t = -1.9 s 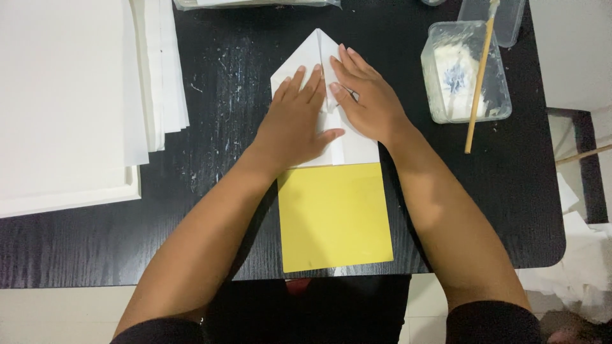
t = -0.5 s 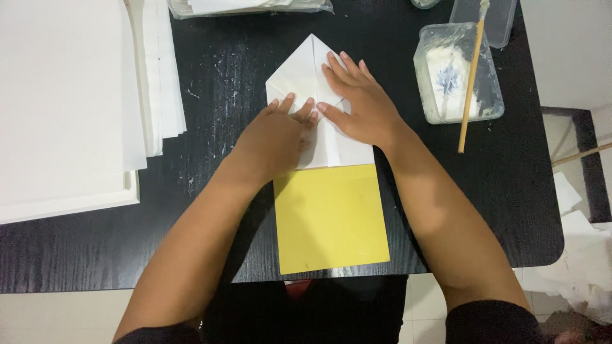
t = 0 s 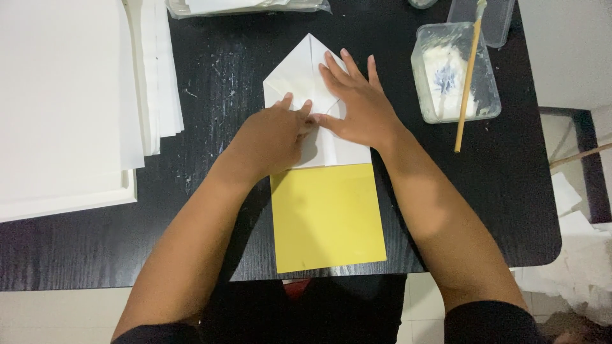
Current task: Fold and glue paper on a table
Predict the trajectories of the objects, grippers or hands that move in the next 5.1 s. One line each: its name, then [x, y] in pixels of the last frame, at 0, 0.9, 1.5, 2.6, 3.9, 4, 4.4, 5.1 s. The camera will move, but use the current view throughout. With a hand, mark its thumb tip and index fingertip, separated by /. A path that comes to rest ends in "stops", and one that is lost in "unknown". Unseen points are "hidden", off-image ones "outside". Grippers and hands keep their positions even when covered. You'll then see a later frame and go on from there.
left hand: [294, 137]/[315, 120] [327, 111]/[334, 48] [332, 118]/[343, 56] [298, 120]/[313, 108] [305, 107]/[310, 96] [305, 100]/[308, 91] [305, 88]/[296, 73] [308, 74]/[281, 36]
right hand: [312, 115]/[318, 64] [316, 108]/[329, 58] [327, 96]/[342, 52] [338, 99]/[324, 85] [316, 90]/[310, 93] [315, 83]/[310, 84] [330, 67]/[332, 55] [353, 58]/[347, 48]

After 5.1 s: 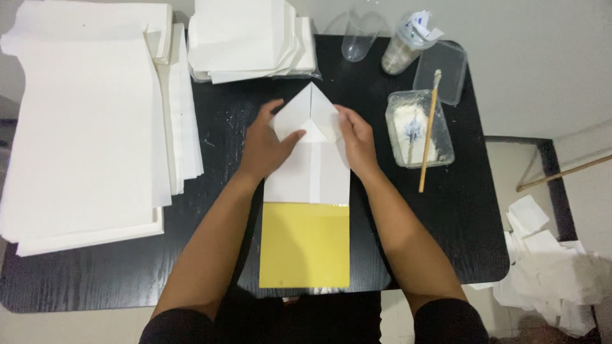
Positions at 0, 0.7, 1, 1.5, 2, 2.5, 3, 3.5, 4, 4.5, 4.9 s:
white folded paper sleeve with yellow card insert: [307, 193] [308, 185] [321, 190] [320, 204] [318, 213] [325, 202] [326, 203] [326, 199] [326, 202] [328, 198] [321, 204]
left hand: [302, 130]/[281, 100] [299, 131]/[288, 120] [307, 136]/[294, 130] [303, 124]/[296, 129] [305, 124]/[306, 122] [292, 121]/[293, 118] [306, 121]/[314, 112] [309, 124]/[312, 122] [307, 130]/[307, 112] [292, 116]/[297, 113] [304, 117]/[304, 113]
right hand: [337, 117]/[332, 106] [323, 128]/[337, 94] [325, 122]/[338, 108] [302, 138]/[321, 131] [293, 150]/[311, 138] [308, 134]/[327, 123] [308, 134]/[325, 120] [317, 129]/[328, 114] [316, 127]/[332, 107] [320, 123]/[341, 101] [310, 127]/[330, 105]

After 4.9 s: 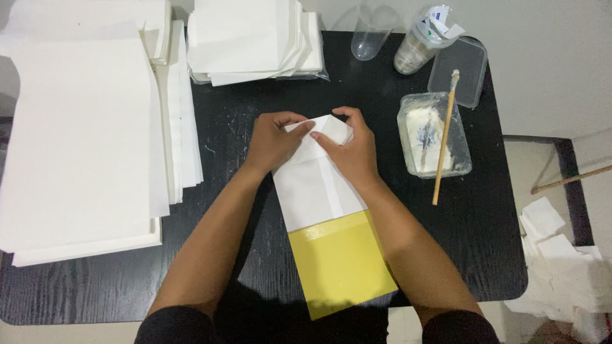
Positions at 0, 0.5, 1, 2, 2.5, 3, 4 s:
white folded paper sleeve with yellow card insert: [327, 216] [320, 222] [335, 204] stops
long wooden glue brush: [445, 137] [445, 137] [445, 137] [445, 137] [471, 132] [533, 128] [525, 141]
left hand: [311, 124]/[311, 120] [307, 128]/[309, 127] [316, 138]/[312, 123] [349, 170]/[353, 139] [351, 169]/[356, 143] [348, 169]/[353, 143] [346, 167]/[351, 144]
right hand: [316, 134]/[338, 111] [308, 140]/[328, 112] [361, 119]/[362, 104] [467, 133]/[452, 110] [458, 119]/[461, 117] [484, 117]/[483, 118] [470, 125]/[472, 123]

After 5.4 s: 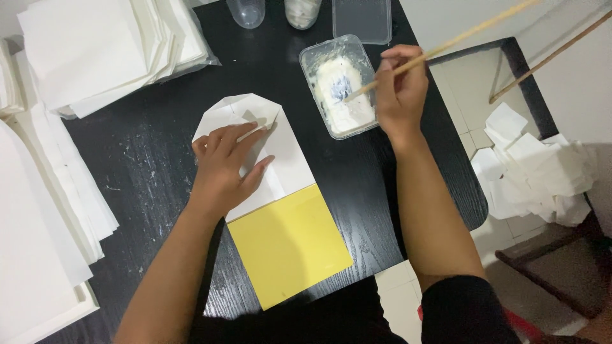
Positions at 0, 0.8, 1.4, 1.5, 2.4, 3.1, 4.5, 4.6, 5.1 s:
long wooden glue brush: [440, 49] [432, 48] [431, 67] [447, 56] [417, 58] [427, 53] [428, 79] [426, 74] [463, 45]
left hand: [267, 159]/[263, 132] [267, 160]/[265, 131] [268, 160]/[265, 131] [267, 160]/[265, 131] [264, 156]/[252, 123] [255, 150]/[234, 112] [257, 151]/[236, 112] [257, 151]/[236, 113] [239, 146]/[234, 131]
right hand: [386, 61]/[384, 57] [375, 63]/[377, 57] [377, 69]/[375, 62] [385, 65]/[383, 59] [358, 80]/[356, 78] [371, 74]/[366, 74] [364, 72]/[359, 73] [363, 73]/[359, 73] [400, 54]/[399, 52]

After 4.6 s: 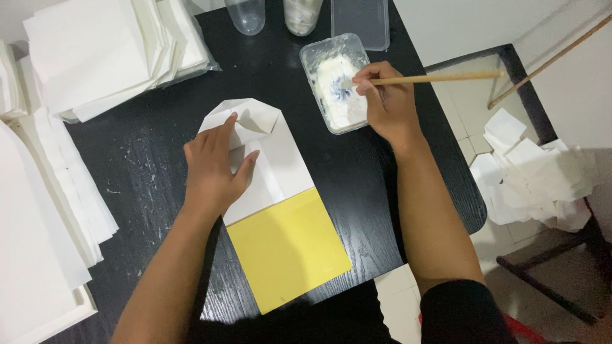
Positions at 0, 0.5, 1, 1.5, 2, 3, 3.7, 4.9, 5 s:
long wooden glue brush: [423, 79] [459, 51] [345, 69] [309, 81] [310, 88] [314, 79] [312, 87] [327, 70] [317, 69]
left hand: [257, 155]/[237, 117] [239, 150]/[235, 136] [246, 162]/[240, 151] [247, 160]/[225, 150] [258, 165]/[214, 118] [262, 170]/[213, 117] [264, 174]/[213, 117] [259, 170]/[235, 129] [257, 168]/[249, 144]
right hand: [361, 79]/[358, 78] [398, 60]/[396, 58] [284, 92]/[288, 89] [264, 103]/[269, 96] [250, 125]/[252, 111] [260, 126]/[260, 114] [257, 131]/[259, 121] [275, 109]/[279, 91] [273, 113]/[274, 94]

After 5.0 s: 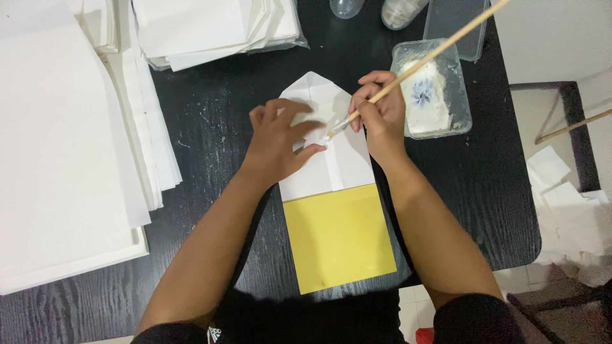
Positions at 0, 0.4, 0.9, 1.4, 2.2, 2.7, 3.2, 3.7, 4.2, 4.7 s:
long wooden glue brush: [418, 66] [417, 67] [404, 65] [399, 62] [397, 63] [418, 57] [398, 102] [395, 102] [438, 77] [435, 63]
left hand: [320, 152]/[318, 127] [316, 148]/[320, 133] [315, 147]/[317, 134] [319, 147]/[317, 137] [316, 147]/[319, 129] [318, 147]/[319, 123] [316, 149]/[312, 110] [315, 150]/[313, 110] [317, 150]/[316, 117] [316, 149]/[315, 127]
right hand: [357, 101]/[365, 82] [359, 98]/[365, 83] [353, 90]/[359, 84] [352, 93]/[357, 89] [349, 98]/[354, 93] [356, 96]/[359, 89] [326, 119]/[328, 110] [328, 119]/[328, 108] [362, 99]/[365, 88] [365, 92]/[365, 85]

